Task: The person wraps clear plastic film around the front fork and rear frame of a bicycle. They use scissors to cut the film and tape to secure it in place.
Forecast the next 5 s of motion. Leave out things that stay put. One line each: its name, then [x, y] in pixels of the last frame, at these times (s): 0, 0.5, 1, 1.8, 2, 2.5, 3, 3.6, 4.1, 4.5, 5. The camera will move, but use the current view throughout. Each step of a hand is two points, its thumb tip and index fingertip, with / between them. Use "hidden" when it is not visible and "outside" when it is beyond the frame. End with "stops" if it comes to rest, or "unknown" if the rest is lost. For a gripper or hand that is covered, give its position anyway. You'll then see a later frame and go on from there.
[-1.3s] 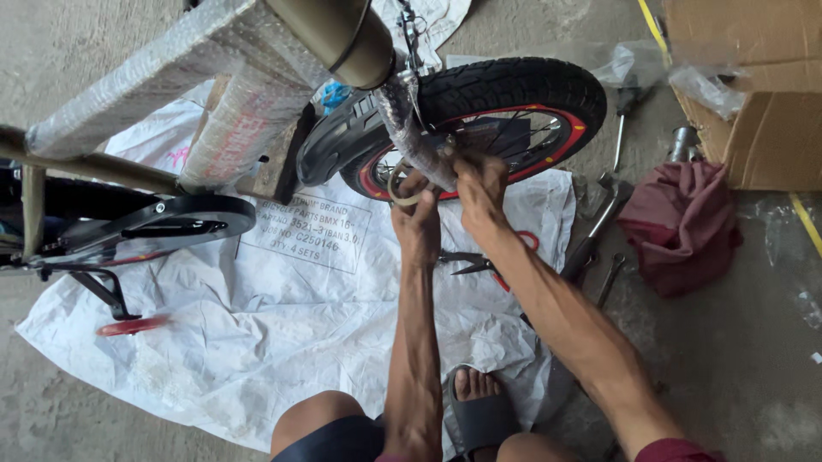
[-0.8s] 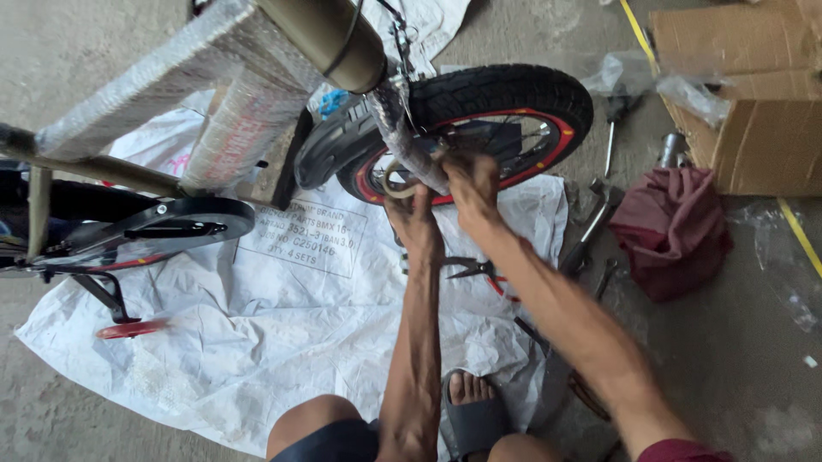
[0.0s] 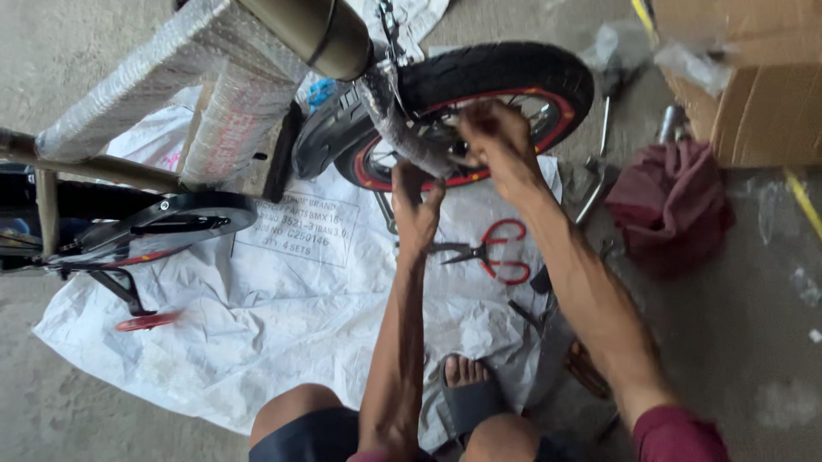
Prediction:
roll of clear tape: [477, 132] [521, 146] [537, 170] hidden hidden hidden [391, 245] [410, 149] [419, 136] [392, 130] [416, 143]
left hand: [440, 184]/[420, 159] [472, 167]/[448, 134] [477, 168]/[460, 132] [444, 188]/[444, 184] [418, 184]/[421, 181] [382, 206]/[383, 199] [371, 226]/[370, 229] [364, 145]/[370, 138] [370, 147]/[376, 138] [379, 144]/[368, 135] [376, 138]/[365, 139]
right hand: [467, 125]/[473, 118] [523, 115]/[534, 122] [550, 135]/[551, 152] [438, 224]/[438, 209] [453, 185]/[470, 155] [395, 181]/[406, 152] [393, 236]/[397, 198] [409, 182]/[402, 165] [403, 169]/[408, 158] [399, 167]/[402, 148] [425, 148]/[426, 136]

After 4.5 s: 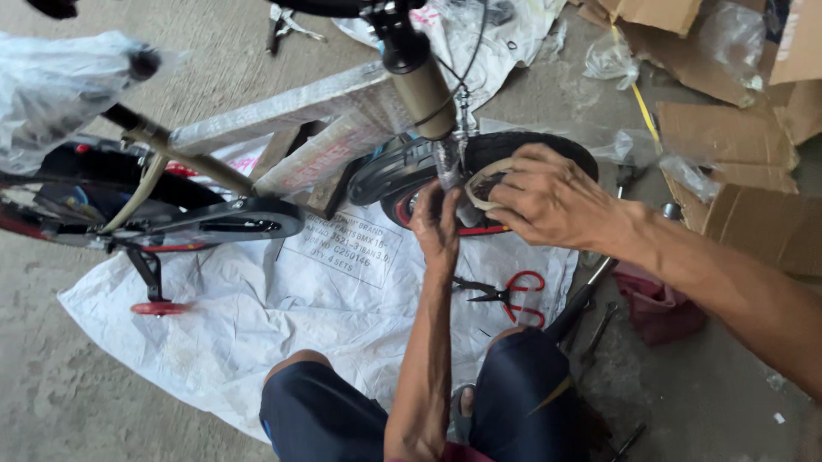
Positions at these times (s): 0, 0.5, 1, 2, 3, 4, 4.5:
roll of clear tape: [496, 185] [490, 197] [460, 198] [409, 199] [424, 218] [522, 170] hidden
left hand: [454, 191]/[445, 183] [458, 187]/[447, 186] [463, 184]/[441, 187] [410, 207]/[402, 195] [399, 267]/[413, 252] [455, 190]/[445, 181] [458, 182]/[436, 182]
right hand: [495, 213]/[501, 200] [497, 202]/[500, 193] [477, 197]/[485, 205] [465, 189]/[476, 184] [398, 270]/[370, 258] [466, 188]/[471, 184] [575, 345]/[572, 343]

